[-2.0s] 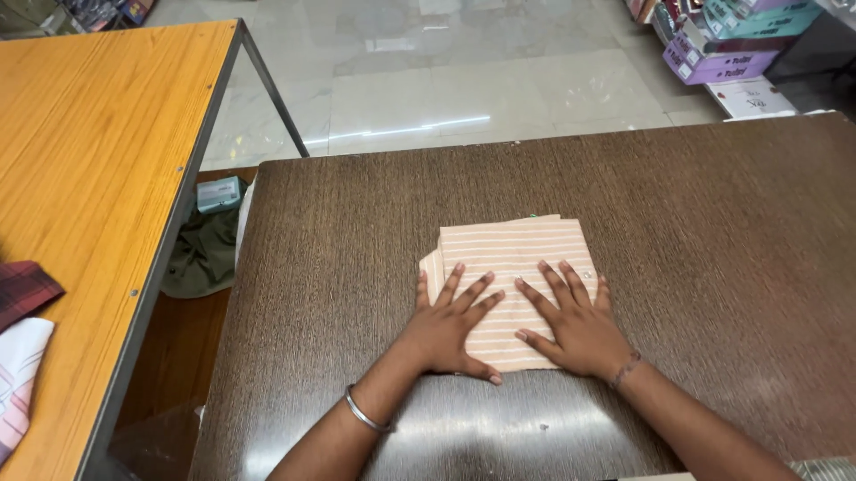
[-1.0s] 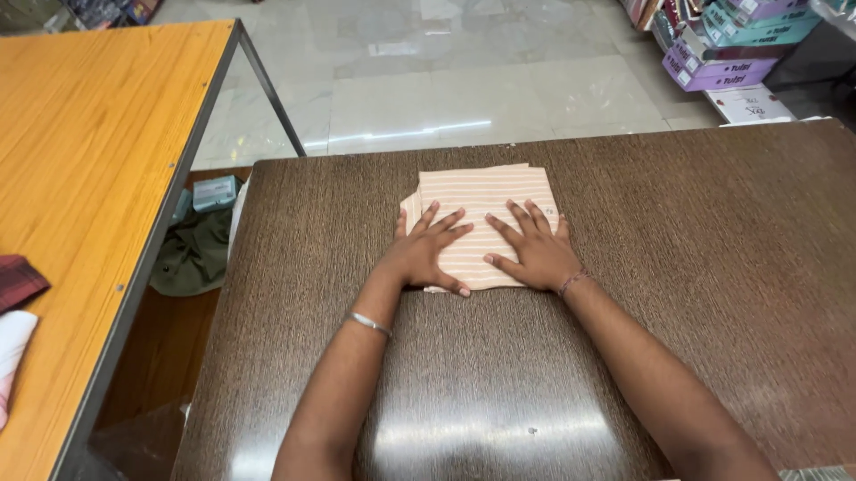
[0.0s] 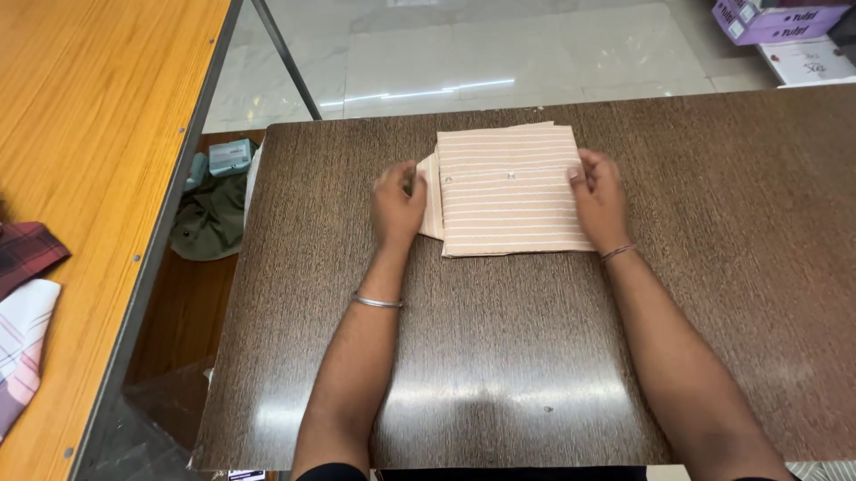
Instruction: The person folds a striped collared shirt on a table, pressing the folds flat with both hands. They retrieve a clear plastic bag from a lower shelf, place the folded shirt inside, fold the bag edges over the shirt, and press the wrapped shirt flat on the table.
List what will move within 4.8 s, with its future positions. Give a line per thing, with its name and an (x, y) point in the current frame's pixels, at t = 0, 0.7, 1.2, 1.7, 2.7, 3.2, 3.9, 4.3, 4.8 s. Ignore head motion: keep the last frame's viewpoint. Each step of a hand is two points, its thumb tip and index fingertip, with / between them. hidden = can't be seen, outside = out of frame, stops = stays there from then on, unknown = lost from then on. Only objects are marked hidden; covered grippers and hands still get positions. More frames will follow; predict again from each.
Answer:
peach striped collared shirt: (506, 190) (508, 191) (512, 184) (510, 190) (503, 207) (506, 183) (525, 190) (515, 209) (514, 195)
left hand: (421, 178)/(413, 166) (450, 194)/(411, 197) (449, 190)/(422, 178) (448, 182)/(422, 162) (446, 194)/(439, 177) (441, 182)/(432, 168) (444, 190)/(449, 187) (442, 219)/(450, 215) (413, 191)/(420, 169)
right hand: (568, 175)/(577, 154) (580, 178)/(591, 171) (579, 175)/(581, 168) (579, 180)/(583, 168) (571, 193)/(568, 204) (577, 186)/(571, 187) (597, 177)/(590, 169) (597, 205)/(574, 199) (582, 181)/(591, 166)

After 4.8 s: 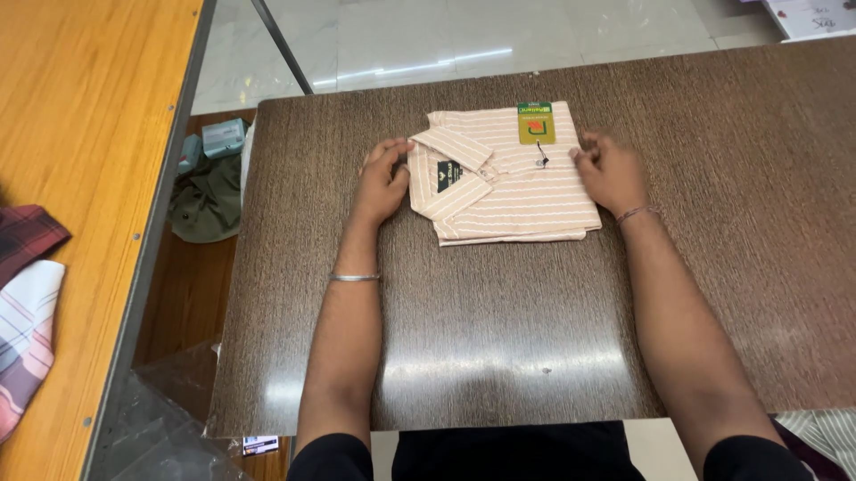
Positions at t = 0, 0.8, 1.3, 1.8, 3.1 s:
peach striped collared shirt: (507, 174) (540, 174) (538, 155) (518, 158) (509, 168)
left hand: (405, 173)/(410, 150) (404, 173)/(405, 159) (405, 176)/(407, 165) (434, 179)/(431, 174) (445, 208)/(446, 200)
right hand: (577, 156)/(585, 140) (618, 162)/(625, 156) (586, 195)/(593, 180) (642, 182)/(652, 166) (590, 186)/(585, 180)

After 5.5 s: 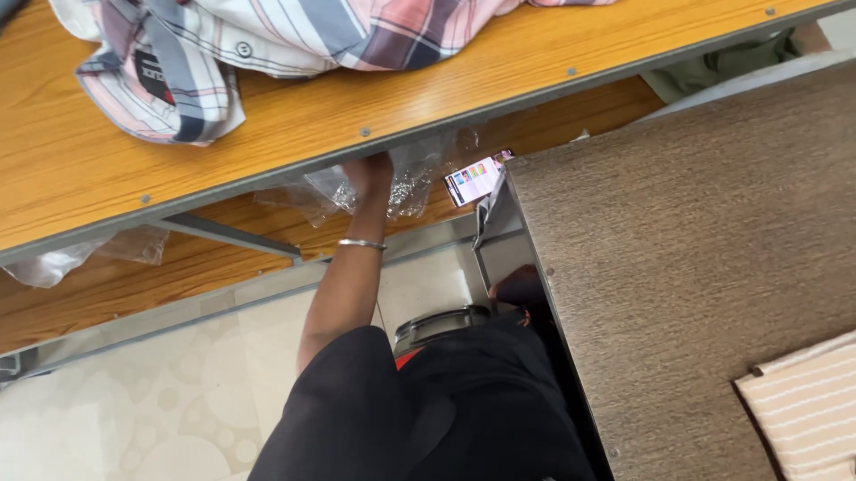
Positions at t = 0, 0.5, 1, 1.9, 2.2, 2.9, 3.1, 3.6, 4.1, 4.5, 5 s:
peach striped collared shirt: (809, 417) (809, 417) (809, 417) (809, 417) (809, 417) outside outside outside outside outside outside
clear plastic bag: (395, 180) (603, 105) (827, 123) outside outside outside outside outside outside outside outside
left hand: (378, 140)/(368, 134) (568, 134)/(593, 103) (732, 175)/(779, 154) (769, 240)/(801, 180) (717, 197)/(743, 200) (706, 217)/(734, 209) (725, 239)/(746, 225) (734, 248)/(759, 235) (739, 292)/(763, 294) (736, 313)/(754, 314) (710, 338)/(725, 350)

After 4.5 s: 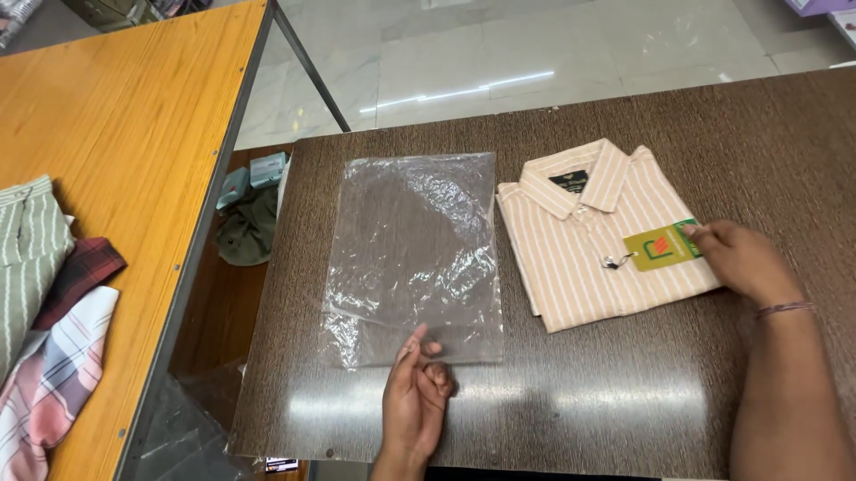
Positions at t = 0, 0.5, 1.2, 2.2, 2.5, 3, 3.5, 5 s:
peach striped collared shirt: (602, 238) (621, 225) stops
clear plastic bag: (415, 258) (421, 271) (429, 247) stops
left hand: (410, 347)/(422, 326) (428, 367)/(446, 353) (565, 437)/(577, 413) (545, 222)/(525, 232) (547, 218)/(534, 217) (560, 217)/(538, 225) (570, 223)/(545, 230) (563, 220)/(538, 229)
right hand: (691, 234)/(701, 235) (722, 227)/(732, 235) (718, 234)/(734, 245) (677, 243)/(691, 219) (682, 228)/(692, 218) (686, 219)/(688, 212) (672, 227)/(691, 235) (671, 220)/(689, 232)

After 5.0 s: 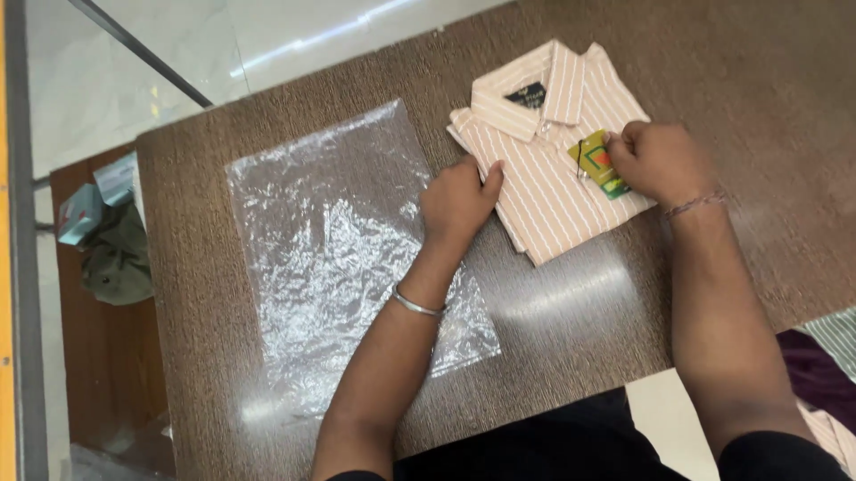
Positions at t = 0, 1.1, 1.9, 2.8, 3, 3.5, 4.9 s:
peach striped collared shirt: (556, 152) (563, 157) (577, 154) (583, 138) (573, 137) (566, 151) (606, 147)
left hand: (501, 165)/(474, 179) (509, 177)/(466, 152) (505, 157)/(475, 130) (489, 145)/(498, 127) (488, 151)/(497, 127) (508, 154)/(493, 128) (636, 204)/(611, 108)
right hand: (607, 142)/(623, 151) (618, 131)/(645, 125) (628, 130)/(630, 125) (676, 101)/(626, 90) (681, 98)/(621, 85) (643, 131)/(605, 114) (601, 183)/(590, 110)

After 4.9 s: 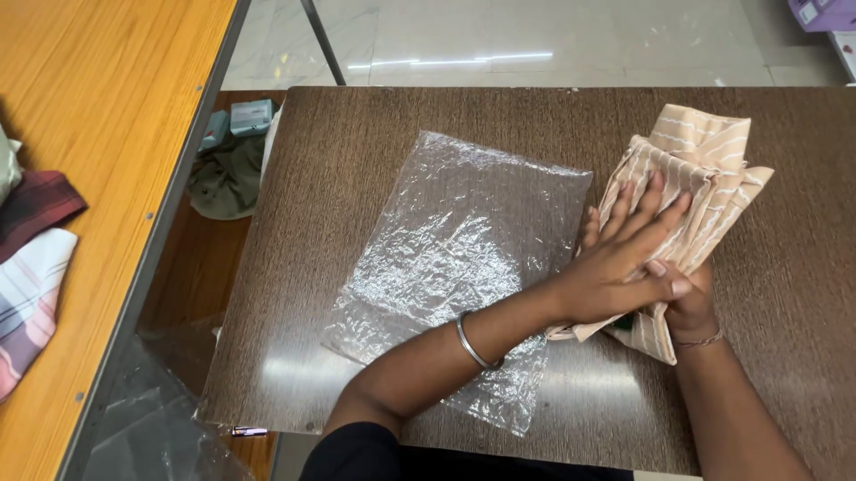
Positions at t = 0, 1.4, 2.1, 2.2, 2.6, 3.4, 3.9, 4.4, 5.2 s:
peach striped collared shirt: (669, 230) (571, 285) (583, 267) (595, 258) (716, 268) (607, 373) (586, 324) (570, 291) (599, 255)
clear plastic bag: (463, 274) (463, 274) (487, 255) (484, 246) (524, 248) (551, 166) (570, 171) (592, 171) (659, 155)
left hand: (683, 288)/(683, 197) (582, 295)/(576, 272) (442, 312)/(441, 298) (450, 299)/(444, 288) (489, 266)/(480, 258) (572, 266)/(564, 248) (587, 304)/(595, 285) (577, 327)/(605, 318) (541, 292)/(547, 275)
right hand: (655, 261)/(665, 196) (582, 277)/(566, 263) (603, 267)/(588, 230) (614, 257)/(595, 226) (728, 317)/(728, 258) (607, 362)/(591, 274) (601, 328)/(611, 251) (573, 306)/(605, 244) (603, 274)/(671, 213)

